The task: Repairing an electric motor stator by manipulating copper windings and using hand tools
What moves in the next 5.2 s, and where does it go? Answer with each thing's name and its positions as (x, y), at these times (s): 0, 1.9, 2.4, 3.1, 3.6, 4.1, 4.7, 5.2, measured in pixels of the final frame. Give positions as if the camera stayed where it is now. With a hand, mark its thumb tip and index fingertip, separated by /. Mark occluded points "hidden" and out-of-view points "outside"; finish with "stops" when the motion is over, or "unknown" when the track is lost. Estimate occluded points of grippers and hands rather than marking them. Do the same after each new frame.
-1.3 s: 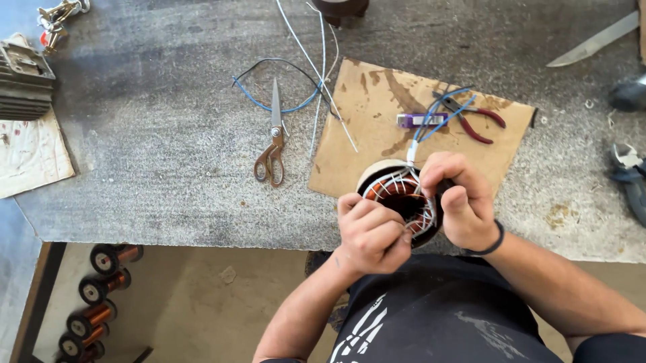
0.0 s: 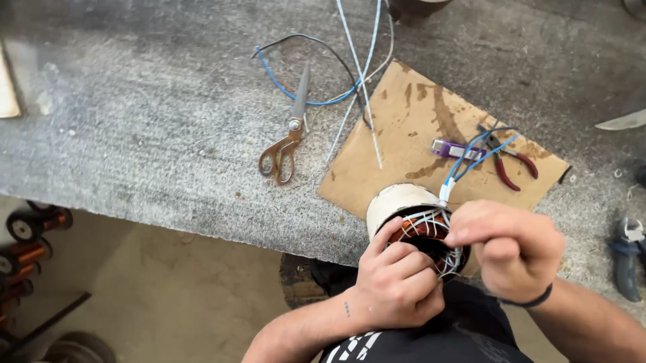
motor stator with copper windings: (419, 234) (451, 251) (453, 248) (437, 234) (413, 220) (401, 215) (394, 207) (412, 212)
right hand: (504, 254)/(459, 239) (442, 198)/(428, 205) (433, 197)/(420, 206) (502, 195)/(468, 192) (464, 206)/(444, 215) (425, 217)/(413, 218) (402, 186)/(394, 196) (431, 167)/(411, 184)

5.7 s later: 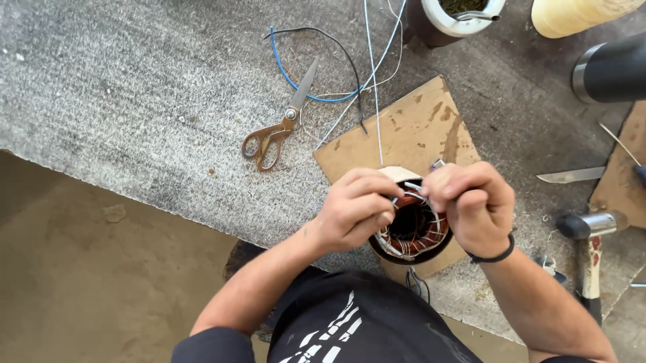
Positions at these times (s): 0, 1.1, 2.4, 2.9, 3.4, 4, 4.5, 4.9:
motor stator with copper windings: (409, 217) (395, 215) (431, 244) (427, 248) (427, 249) (434, 264) (446, 262) (434, 252)
flat dark brown strip tool: hidden hidden hidden (513, 222) hidden hidden (505, 276) (484, 258)
left hand: (392, 216)/(392, 213) (368, 214)/(381, 217) (385, 239)/(388, 241) (383, 238)/(384, 242) (390, 248)/(388, 246) (405, 278)/(399, 262) (411, 280)/(413, 271) (454, 233)/(461, 222)
right hand: (480, 198)/(447, 195) (415, 194)/(404, 202) (549, 230)/(479, 215) (443, 195)/(412, 198) (475, 203)/(449, 193) (475, 249)/(434, 235) (476, 266)/(478, 249) (454, 248)/(458, 238)

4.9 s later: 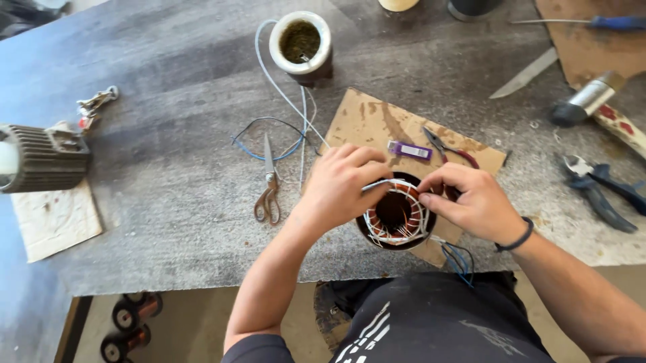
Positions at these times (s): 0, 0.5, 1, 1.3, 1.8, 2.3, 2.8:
flat dark brown strip tool: (451, 192) (440, 178) (450, 196) (441, 203) (442, 217) (450, 223) hidden
left hand: (390, 186)/(388, 176) (395, 185)/(385, 179) (400, 189)/(404, 181) (397, 185)/(387, 185) (396, 191)/(396, 181) (352, 187)/(376, 163) (377, 220)/(351, 192)
right hand: (420, 198)/(420, 189) (412, 197)/(411, 186) (424, 203)/(424, 194) (422, 205)/(420, 193) (424, 216)/(421, 194) (425, 225)/(434, 189) (458, 162)/(462, 141)

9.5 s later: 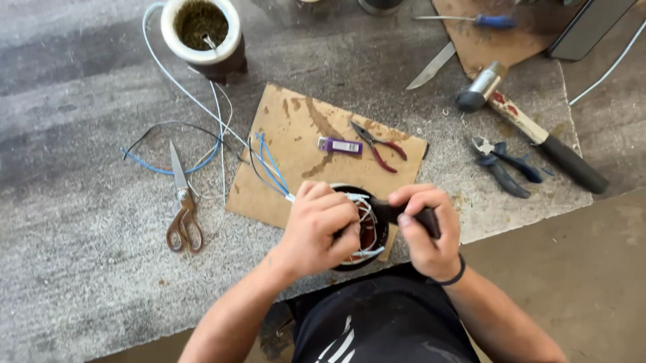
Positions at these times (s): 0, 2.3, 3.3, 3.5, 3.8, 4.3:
flat dark brown strip tool: (406, 216) hidden (379, 231) (391, 231) (394, 236) (404, 225)
right hand: (403, 214)/(412, 215) (367, 218)/(376, 219) (374, 232)/(384, 217) (380, 232)/(387, 220) (380, 232)/(393, 233) (389, 226)/(392, 221)

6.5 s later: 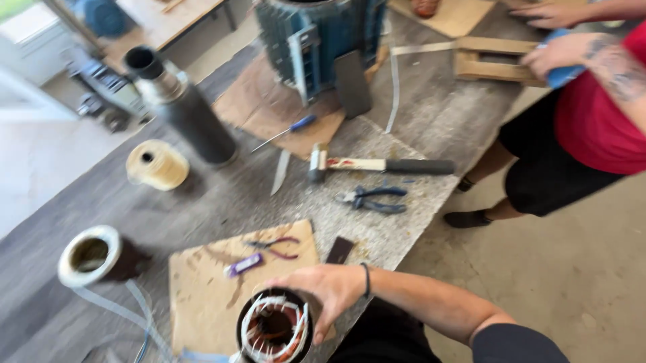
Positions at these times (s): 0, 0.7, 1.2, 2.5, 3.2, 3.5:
motor stator with copper windings: (277, 327) (255, 328) (226, 327) (240, 328) (236, 346) (241, 345)
left hand: outside/(271, 334) outside/(199, 332) outside/(184, 319) outside/(254, 318) outside/(255, 323) outside/(246, 323)
right hand: (319, 341)/(267, 285) (292, 362)/(279, 277) (283, 348)/(271, 296) (297, 343)/(289, 339) (304, 349)/(293, 352) (327, 358)/(315, 340)

